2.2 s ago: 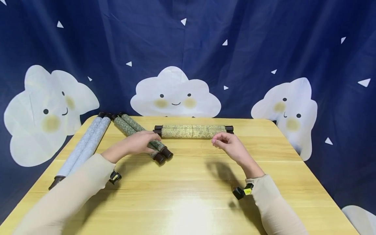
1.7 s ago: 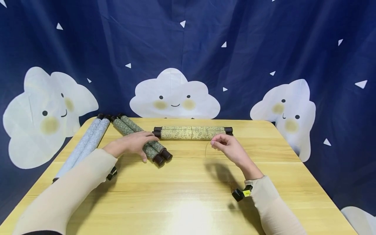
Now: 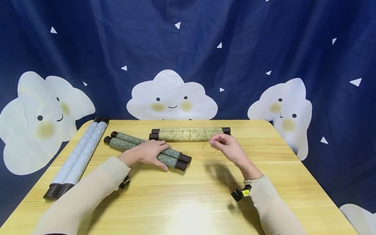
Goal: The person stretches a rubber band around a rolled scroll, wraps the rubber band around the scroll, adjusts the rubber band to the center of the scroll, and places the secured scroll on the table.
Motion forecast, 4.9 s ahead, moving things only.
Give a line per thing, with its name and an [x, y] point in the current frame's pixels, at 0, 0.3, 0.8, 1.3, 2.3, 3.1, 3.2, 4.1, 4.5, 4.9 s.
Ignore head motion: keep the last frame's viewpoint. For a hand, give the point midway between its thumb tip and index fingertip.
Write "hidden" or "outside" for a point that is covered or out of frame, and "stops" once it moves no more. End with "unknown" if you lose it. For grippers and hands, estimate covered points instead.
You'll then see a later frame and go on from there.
dark green rolled scroll: [146, 150] [148, 152] [154, 156] [160, 158] [157, 155] [165, 159] [165, 160] [157, 156] stops
thin tan rubber band: [209, 146] [211, 145] [212, 144] [212, 145] [199, 145] [202, 149] [201, 149] [191, 147] [197, 147] [191, 158]
left hand: [168, 158] [172, 157] [181, 157] [189, 154] [186, 146] [193, 157] [194, 157] [189, 143] stops
right hand: [210, 143] [212, 140] [213, 139] [211, 139] [195, 156] [196, 142] [195, 143] [192, 157] [195, 163] [188, 172]

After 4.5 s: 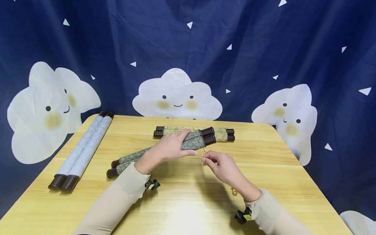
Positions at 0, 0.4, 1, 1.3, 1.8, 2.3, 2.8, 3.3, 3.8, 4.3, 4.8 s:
dark green rolled scroll: [162, 153] [161, 153] [160, 154] [161, 157] [160, 155] [159, 157] [158, 156] [163, 155] [168, 155] [171, 160] [171, 159]
thin tan rubber band: [203, 146] [197, 157] [194, 158] [196, 155] [194, 154] [201, 147] [202, 139] [207, 142] [207, 149] [202, 158] [204, 158]
left hand: [194, 141] [194, 141] [193, 141] [195, 148] [194, 144] [193, 143] [193, 139] [197, 146] [200, 153] [202, 159] [202, 160]
right hand: [201, 162] [193, 171] [190, 175] [192, 167] [190, 171] [209, 160] [210, 137] [210, 146] [210, 154] [206, 156] [206, 159]

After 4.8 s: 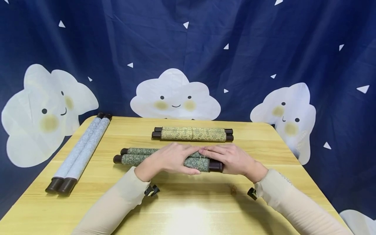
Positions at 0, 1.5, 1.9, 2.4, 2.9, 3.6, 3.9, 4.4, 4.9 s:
thin tan rubber band: [201, 159] [200, 160] [201, 160] [201, 160] [201, 159] [202, 159] [205, 161] [207, 154] [207, 153]
right hand: [203, 159] [206, 158] [206, 160] [207, 161] [206, 156] [213, 156] [208, 155] [208, 140] [207, 141]

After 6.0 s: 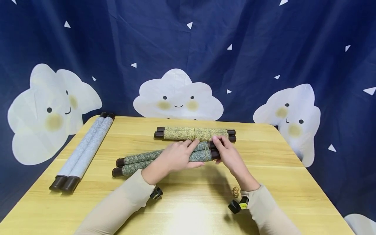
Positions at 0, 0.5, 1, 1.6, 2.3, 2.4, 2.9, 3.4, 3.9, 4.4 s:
dark green rolled scroll: [168, 159] [160, 161] [160, 161] [162, 160] [161, 160] [159, 161] [157, 163] [159, 161] stops
thin tan rubber band: [209, 151] [203, 153] [201, 152] [204, 155] [201, 156] [200, 157] [197, 162] [195, 157] stops
left hand: [200, 153] [205, 153] [203, 153] [203, 150] [200, 155] [199, 156] [198, 153] [189, 145] [195, 147] [204, 156]
right hand: [211, 138] [206, 143] [205, 145] [208, 143] [205, 146] [204, 147] [202, 148] [204, 146] stops

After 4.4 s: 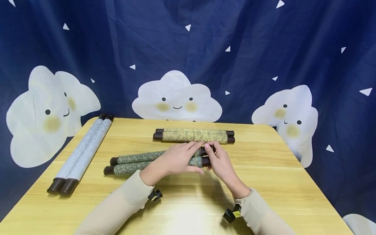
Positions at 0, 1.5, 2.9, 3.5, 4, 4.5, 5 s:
thin tan rubber band: [196, 159] [196, 157] hidden hidden hidden [201, 161] [198, 150]
right hand: [203, 146] [207, 145] [204, 146] [206, 148] [205, 148] [206, 144] [212, 138]

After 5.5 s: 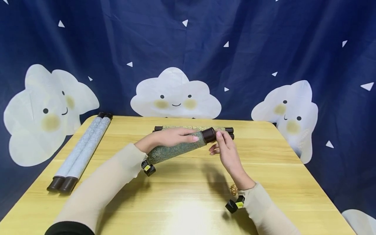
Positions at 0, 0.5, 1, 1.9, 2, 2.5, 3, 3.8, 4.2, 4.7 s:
dark green rolled scroll: [167, 150] [166, 151] [167, 152] [165, 151] [165, 151] [164, 153] [165, 164] stops
thin tan rubber band: [199, 139] [199, 133] [200, 138] [197, 137] [197, 137] [196, 140] [204, 154] hidden hidden [203, 155]
left hand: [197, 135] [196, 130] [199, 134] [195, 130] [196, 131] [200, 139] [205, 152] [210, 154] [208, 154] [202, 157]
right hand: [215, 132] [211, 137] [208, 140] [203, 146] [206, 144] [218, 137] [214, 136] [208, 142] [209, 143] [211, 144]

